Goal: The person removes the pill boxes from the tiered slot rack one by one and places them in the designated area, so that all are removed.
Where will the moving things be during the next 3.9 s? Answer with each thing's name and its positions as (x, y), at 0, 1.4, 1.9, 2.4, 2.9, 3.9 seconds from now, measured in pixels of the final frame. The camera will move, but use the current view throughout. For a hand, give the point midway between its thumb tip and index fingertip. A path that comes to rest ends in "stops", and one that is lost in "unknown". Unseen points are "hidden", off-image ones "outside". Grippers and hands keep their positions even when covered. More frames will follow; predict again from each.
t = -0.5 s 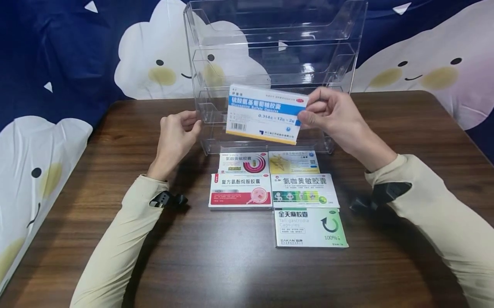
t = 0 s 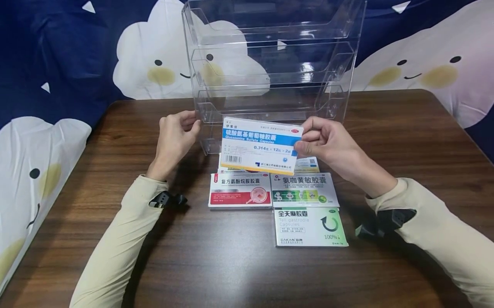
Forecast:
blue and white pill box with orange stripe: (260, 146) (248, 221) (244, 230) (238, 232) (239, 230) hidden
right hand: (301, 143) (280, 202) (274, 214) (254, 249) (259, 244) unknown

